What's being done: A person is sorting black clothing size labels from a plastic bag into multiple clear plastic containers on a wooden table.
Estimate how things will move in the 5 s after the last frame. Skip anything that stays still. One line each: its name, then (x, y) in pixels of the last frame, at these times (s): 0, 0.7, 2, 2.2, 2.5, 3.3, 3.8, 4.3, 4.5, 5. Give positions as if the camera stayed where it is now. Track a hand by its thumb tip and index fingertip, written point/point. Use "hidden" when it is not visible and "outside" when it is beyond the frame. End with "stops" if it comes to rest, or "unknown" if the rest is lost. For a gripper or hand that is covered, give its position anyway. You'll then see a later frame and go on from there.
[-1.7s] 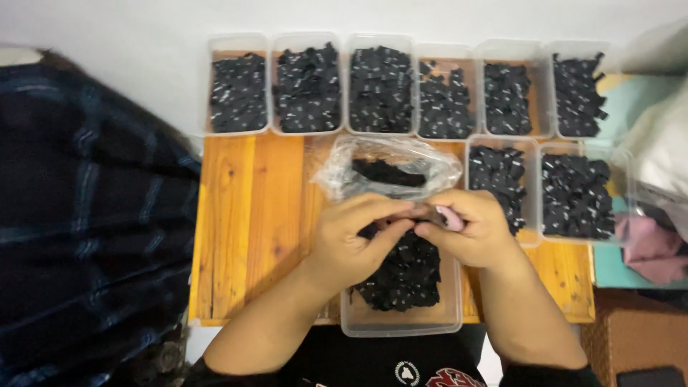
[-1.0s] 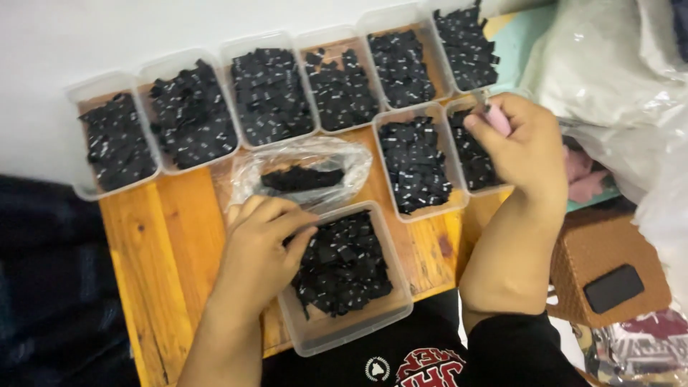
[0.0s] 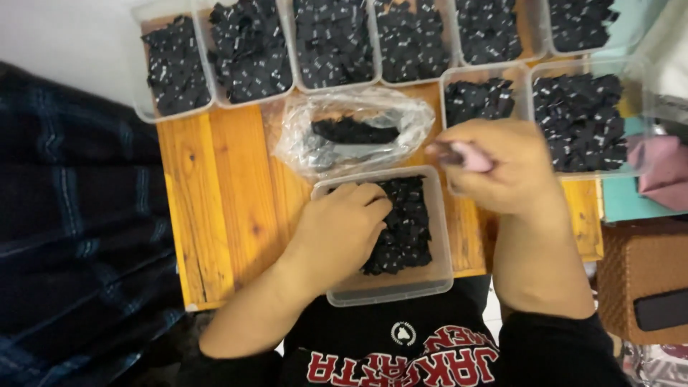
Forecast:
pink-handled thread snips: (464, 156) (442, 159) (456, 152) (442, 154) (424, 159) (427, 150) (427, 155) (431, 147) (433, 146) (405, 170)
small black size label: hidden hidden hidden (375, 177) (385, 171) (390, 161) (395, 169) (375, 156) (363, 149) (352, 163)
left hand: (379, 223)/(384, 211) (376, 208)/(386, 207) (395, 206)/(390, 168) (390, 185)/(379, 151) (397, 182)/(384, 138) (388, 167)/(384, 160) (389, 173)/(387, 166) (373, 158)/(373, 150) (359, 151)/(359, 141) (346, 163)/(351, 155)
right hand: (442, 160)/(434, 153) (420, 154)/(408, 151) (429, 148)/(425, 141) (414, 154)/(417, 152) (398, 162)/(402, 158) (399, 157)/(403, 155) (401, 160)/(405, 163) (410, 160)/(409, 139) (435, 152)/(414, 141) (409, 176)/(400, 177)

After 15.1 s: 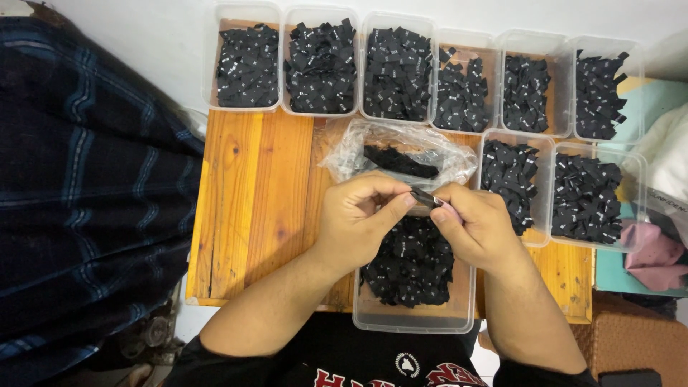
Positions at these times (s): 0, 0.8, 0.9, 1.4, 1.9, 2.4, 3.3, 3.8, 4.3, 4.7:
pink-handled thread snips: (437, 202) (437, 202) (437, 202) (436, 203) (435, 201) (432, 197) (454, 186) (463, 196) (464, 198) (609, 151)
small black size label: (414, 192) (414, 191) (414, 191) (414, 195) (413, 193) (411, 187) (408, 179) (422, 194) (433, 198) hidden
left hand: (413, 193)/(415, 189) (414, 192)/(413, 187) (414, 192)/(413, 188) (417, 197)/(416, 193) (416, 195)/(415, 193) (413, 187)/(413, 185) (393, 179)/(408, 170) (419, 204)/(418, 166) (428, 209)/(429, 171) (419, 262)/(421, 256)
right hand: (436, 209)/(433, 214) (435, 208)/(433, 214) (435, 207)/(432, 213) (434, 208)/(431, 214) (433, 207)/(430, 213) (433, 200)/(430, 211) (458, 186)/(452, 197) (436, 200)/(445, 191) (439, 198)/(445, 195) (590, 155)/(601, 173)

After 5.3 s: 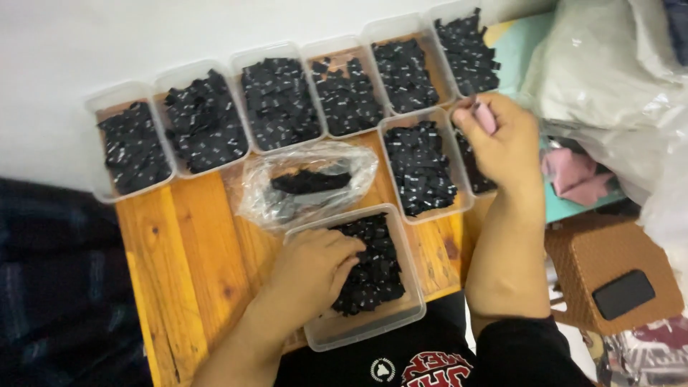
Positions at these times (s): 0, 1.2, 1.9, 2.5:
pink-handled thread snips: (480, 113) (335, 165) (337, 167) (340, 181)
small black size label: hidden (304, 185) (304, 187) (305, 199)
left hand: (353, 259)/(364, 250) (293, 193)/(284, 172) (302, 206)/(288, 176) (295, 202)/(285, 179)
right hand: (460, 114)/(463, 109) (312, 175)/(313, 169) (314, 177)/(315, 175) (319, 195)/(319, 187)

